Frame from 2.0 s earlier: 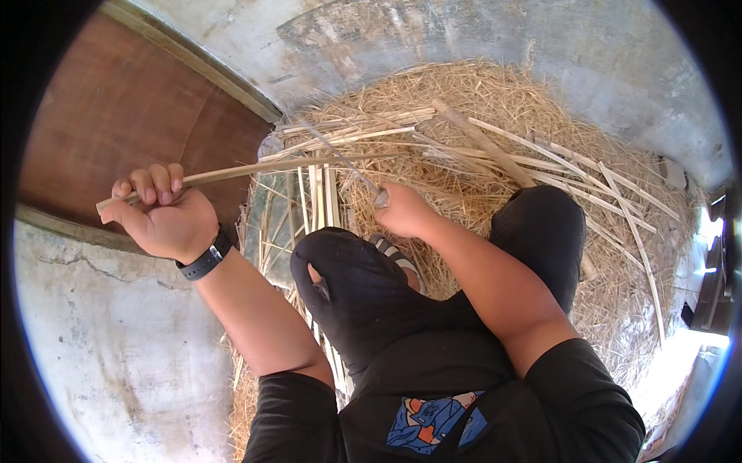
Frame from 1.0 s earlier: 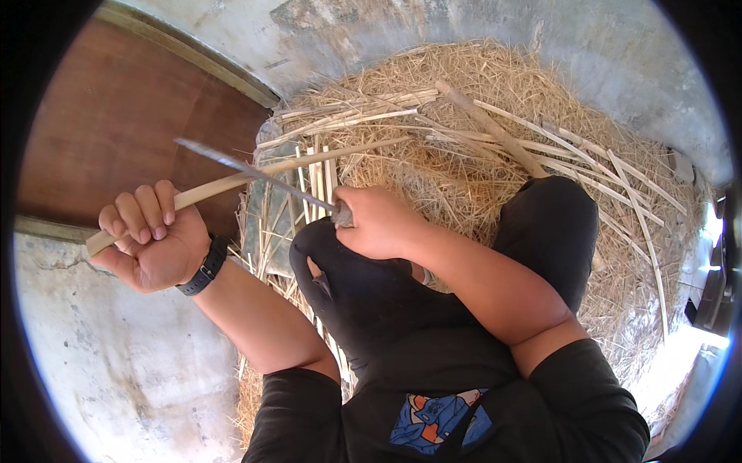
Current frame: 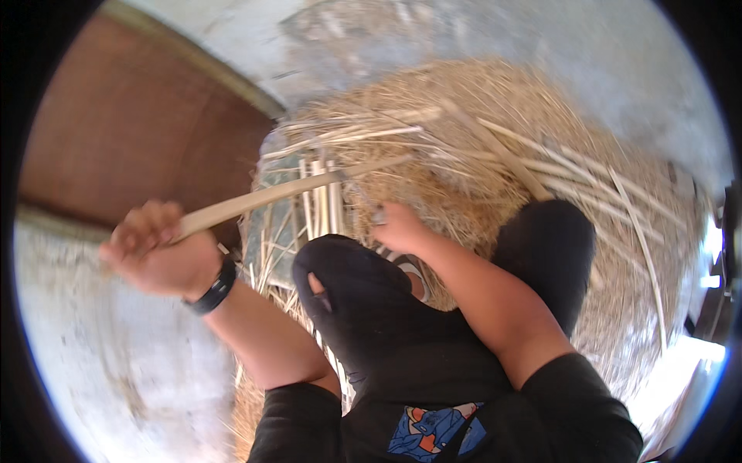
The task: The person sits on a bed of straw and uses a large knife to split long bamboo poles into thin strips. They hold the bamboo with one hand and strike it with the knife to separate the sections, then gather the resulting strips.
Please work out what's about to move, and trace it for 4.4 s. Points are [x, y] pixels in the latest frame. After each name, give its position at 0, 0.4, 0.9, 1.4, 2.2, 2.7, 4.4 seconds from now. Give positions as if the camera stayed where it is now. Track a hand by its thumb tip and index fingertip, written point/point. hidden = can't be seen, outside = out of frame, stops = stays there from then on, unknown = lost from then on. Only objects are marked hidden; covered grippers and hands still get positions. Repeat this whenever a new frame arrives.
long pale bamboo strip: [284, 190] [218, 230] [199, 262] [209, 239] [238, 214] [275, 207] [373, 144]
large knife with wooden handle: [350, 185] [352, 170] [401, 119] [303, 157] [314, 80] [360, 89] [326, 99]
left hand: [101, 249]/[137, 251] [98, 252]/[134, 244] [93, 422]/[112, 421] [119, 416]/[138, 412] [114, 400]/[136, 395] [116, 384]/[140, 381] [261, 309]/[238, 309]
right hand: [375, 227]/[379, 217] [391, 226]/[396, 211] [409, 193]/[416, 169] [355, 227]/[365, 208] [363, 174]/[373, 158] [367, 176]/[378, 164] [356, 186]/[365, 175]

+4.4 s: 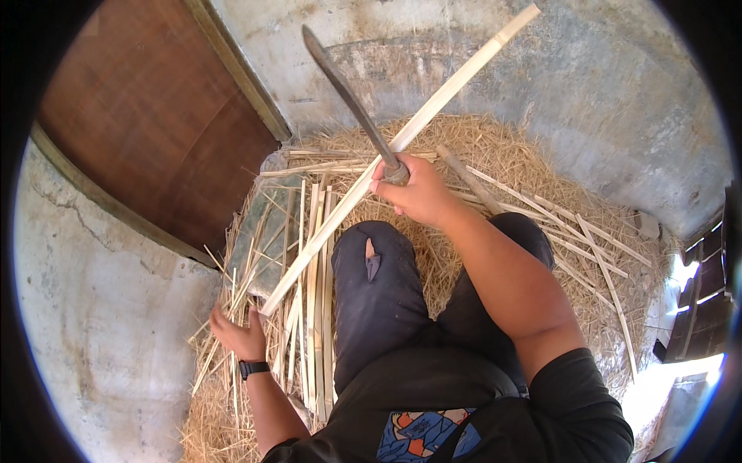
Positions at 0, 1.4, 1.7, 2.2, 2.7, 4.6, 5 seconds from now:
long pale bamboo strip: [388, 156] [336, 154] [340, 158] [338, 161] [337, 150] [342, 116] [345, 134]
large knife with wooden handle: [361, 116] [321, 210] [322, 215] [317, 196] [339, 143] [349, 127] [345, 185]
left hand: [246, 306]/[222, 303] [309, 307]/[319, 321] [310, 305]/[320, 314] [339, 303]/[329, 305] [324, 309]/[314, 315] [276, 312]/[283, 323] [296, 343]/[304, 359]
right hand: [371, 186]/[377, 180] [399, 198]/[394, 183] [399, 197]/[396, 184] [388, 201]/[386, 189] [404, 177]/[401, 168] [425, 157]/[427, 142] [421, 178]/[415, 167]

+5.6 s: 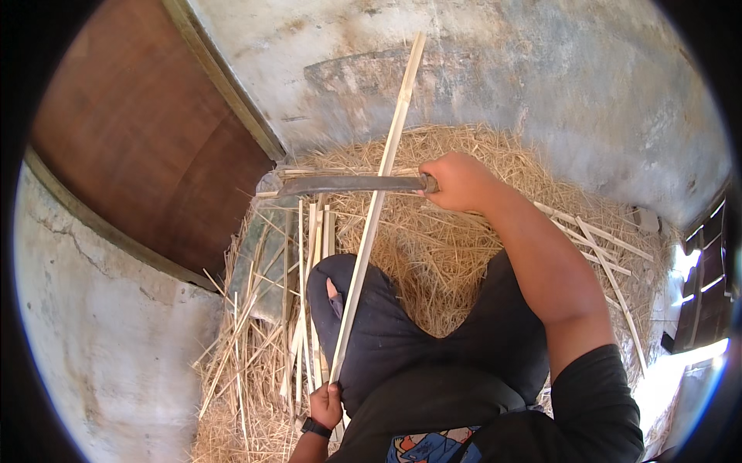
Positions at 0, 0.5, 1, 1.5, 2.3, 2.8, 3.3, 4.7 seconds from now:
long pale bamboo strip: [380, 191] [355, 201] [363, 202] [363, 204] [368, 205] [349, 188] [358, 150] [345, 179]
large knife with wooden handle: [362, 183] [368, 169] [409, 143] [414, 116] [378, 171] [431, 95] [356, 171] [355, 186]
left hand: [333, 384]/[338, 396] [334, 380]/[338, 389] [328, 381]/[329, 390] [317, 386]/[318, 395] [313, 389]/[313, 396] [293, 375]/[299, 388] [332, 325]/[329, 323] [320, 298]/[334, 321]
right hand: [432, 200]/[427, 191] [428, 201]/[427, 196] [443, 176]/[442, 165] [460, 161]/[458, 152] [444, 184]/[440, 172] [460, 152]/[467, 143] [426, 193]/[420, 180] [431, 200]/[426, 189]

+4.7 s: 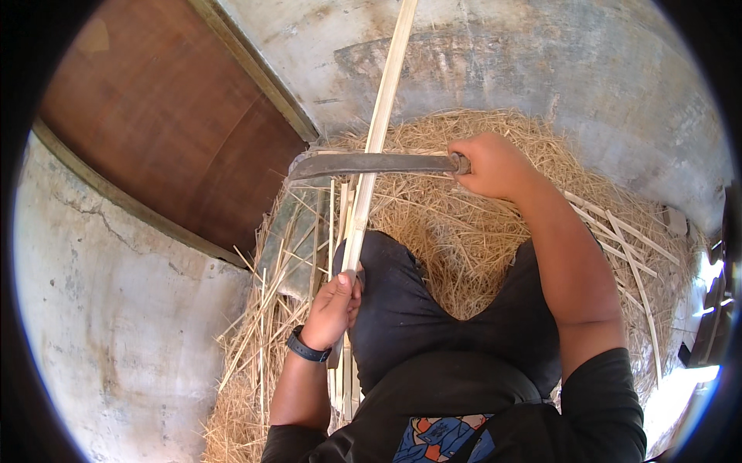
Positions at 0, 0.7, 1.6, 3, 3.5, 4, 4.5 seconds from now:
long pale bamboo strip: [372, 156] [366, 168] [377, 177] [364, 179] [369, 191] [369, 201] [367, 202]
large knife with wooden handle: [383, 163] [371, 200] [386, 127] [355, 180] [361, 167] [364, 178] [365, 178]
left hand: [343, 272]/[356, 296] [372, 285]/[362, 289] [355, 285]/[360, 306] [336, 282]/[352, 317] [341, 280]/[358, 313] [345, 275]/[363, 307] [344, 277]/[360, 308]
right hand: [458, 180]/[453, 168] [442, 197]/[438, 187] [442, 172]/[451, 160] [427, 220]/[430, 202] [434, 211]/[436, 195] [437, 209]/[438, 189] [433, 212]/[434, 195]

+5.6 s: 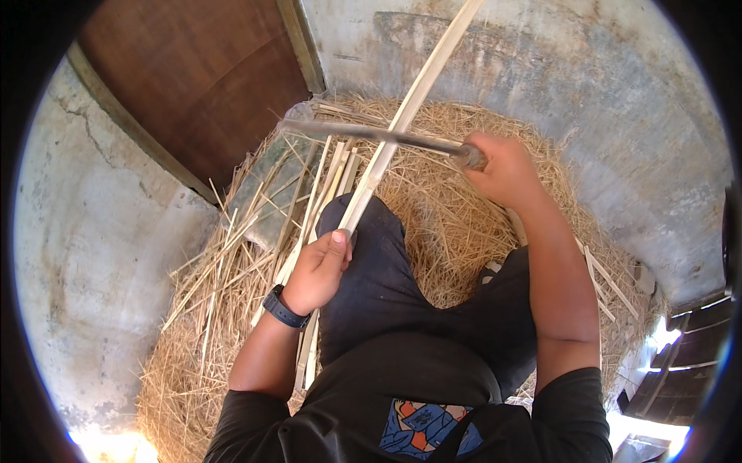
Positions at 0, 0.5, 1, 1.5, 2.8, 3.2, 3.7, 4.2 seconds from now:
large knife with wooden handle: [388, 137] [371, 179] [376, 159] [361, 173] [354, 180] [354, 173] [350, 181] [344, 196]
left hand: [341, 231]/[350, 261] [341, 235]/[350, 254] [339, 235]/[347, 260] [340, 234]/[348, 257] [335, 232]/[339, 253] [346, 234]/[345, 237] [356, 237]/[352, 228] [349, 233]/[347, 226]
right hand: [468, 169]/[468, 154] [461, 168]/[464, 159] [461, 162]/[466, 154] [450, 172]/[456, 157] [436, 191]/[440, 172] [442, 187]/[438, 164] [438, 190]/[439, 172] [427, 187]/[430, 173]

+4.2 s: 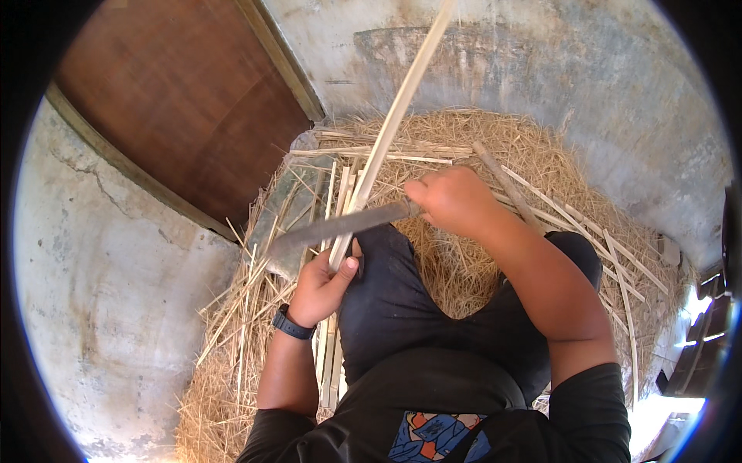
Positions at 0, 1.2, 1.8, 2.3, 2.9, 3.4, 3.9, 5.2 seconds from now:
long pale bamboo strip: [372, 168] [395, 143] [407, 136] [401, 127] [334, 102] [362, 126] [348, 117] [383, 138]
large knife with wooden handle: [348, 223] [382, 132] [365, 191] [364, 195] [400, 117] [383, 150] [354, 188] [352, 212]
left hand: [355, 259]/[354, 251] [357, 265]/[353, 260] [359, 268]/[351, 260] [345, 268]/[331, 275] [321, 261]/[316, 264] [332, 265]/[328, 266] [342, 254]/[337, 258] [366, 277]/[352, 280]
right hand: [427, 202]/[427, 188] [452, 174]/[453, 161] [447, 178]/[447, 169] [449, 173]/[446, 163] [466, 158]/[468, 148] [458, 168]/[458, 158] [435, 190]/[433, 177] [437, 193]/[433, 183]

